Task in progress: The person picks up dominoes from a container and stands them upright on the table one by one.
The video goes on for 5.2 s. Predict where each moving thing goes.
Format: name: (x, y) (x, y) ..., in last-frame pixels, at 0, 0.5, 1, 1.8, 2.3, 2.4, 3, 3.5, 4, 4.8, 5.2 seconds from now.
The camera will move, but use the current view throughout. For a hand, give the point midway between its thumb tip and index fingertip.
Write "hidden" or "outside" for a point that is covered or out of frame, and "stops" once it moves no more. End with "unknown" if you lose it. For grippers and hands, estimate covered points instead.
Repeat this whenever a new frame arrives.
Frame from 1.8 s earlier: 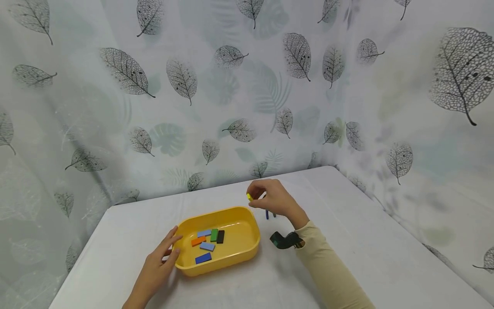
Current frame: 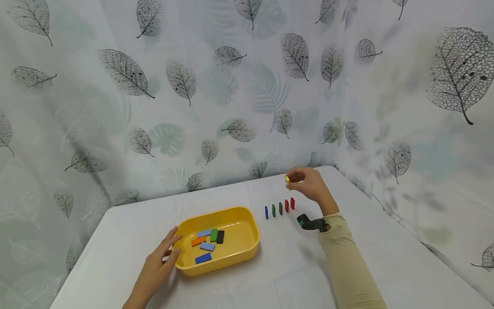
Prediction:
yellow domino: (287, 179) (293, 179) (296, 182) (297, 190) (298, 195) (298, 195) (298, 198) stops
right hand: (289, 183) (295, 181) (297, 184) (299, 191) (300, 196) (300, 197) (299, 200) (300, 200) (300, 200) (303, 184) (287, 173)

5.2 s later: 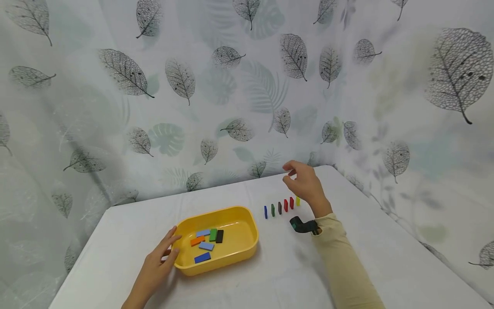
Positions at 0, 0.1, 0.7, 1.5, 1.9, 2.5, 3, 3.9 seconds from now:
right hand: (286, 173) (280, 174) (245, 194) (206, 239) (202, 247) (206, 249) (205, 248) (204, 239)

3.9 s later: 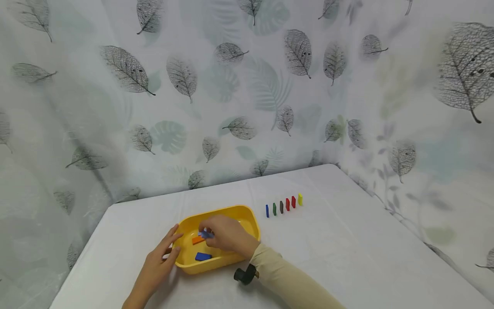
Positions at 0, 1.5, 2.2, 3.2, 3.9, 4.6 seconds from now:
light blue domino: (207, 235) (234, 209) (251, 203) (266, 210) (268, 215) (269, 217)
right hand: (205, 238) (235, 213) (251, 207) (268, 214) (270, 218) (271, 220)

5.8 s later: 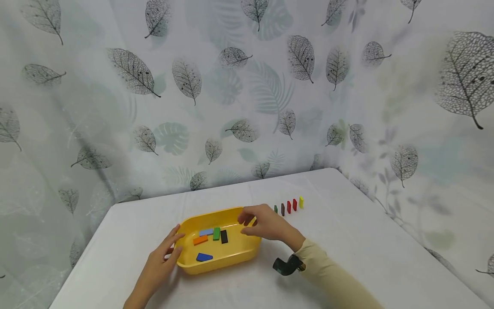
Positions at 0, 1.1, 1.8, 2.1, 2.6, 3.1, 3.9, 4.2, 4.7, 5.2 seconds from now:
dark blue domino: (205, 257) (205, 257) (202, 258) (202, 256) (203, 251) (202, 250) (204, 243) (205, 239) (209, 234) (217, 229)
right hand: (242, 227) (207, 252) (206, 257) (205, 258) (204, 256) (202, 255) (206, 249) (207, 245) (211, 240) (218, 235)

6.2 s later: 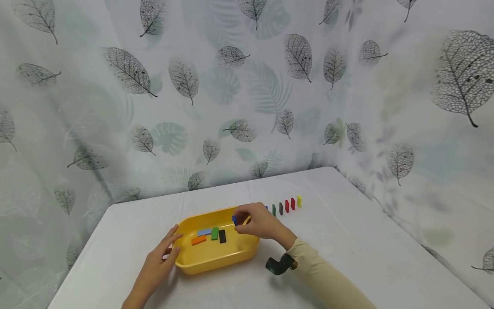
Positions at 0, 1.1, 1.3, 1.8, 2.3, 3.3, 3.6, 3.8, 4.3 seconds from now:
dark blue domino: (235, 220) (261, 202) (265, 200) (270, 201) (273, 202) (277, 210) (277, 213) stops
right hand: (236, 226) (262, 208) (265, 206) (270, 205) (274, 207) (278, 214) (278, 216) stops

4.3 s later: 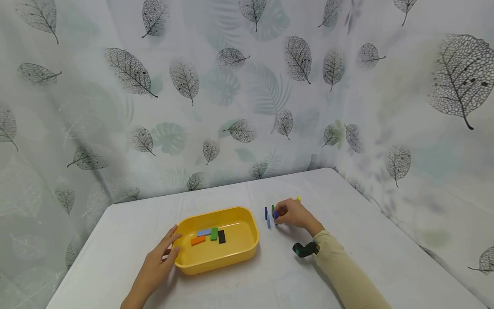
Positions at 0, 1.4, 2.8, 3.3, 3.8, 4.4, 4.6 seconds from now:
right hand: (277, 219) (280, 216) (231, 214) (223, 224) (220, 234) (219, 242) (221, 239)

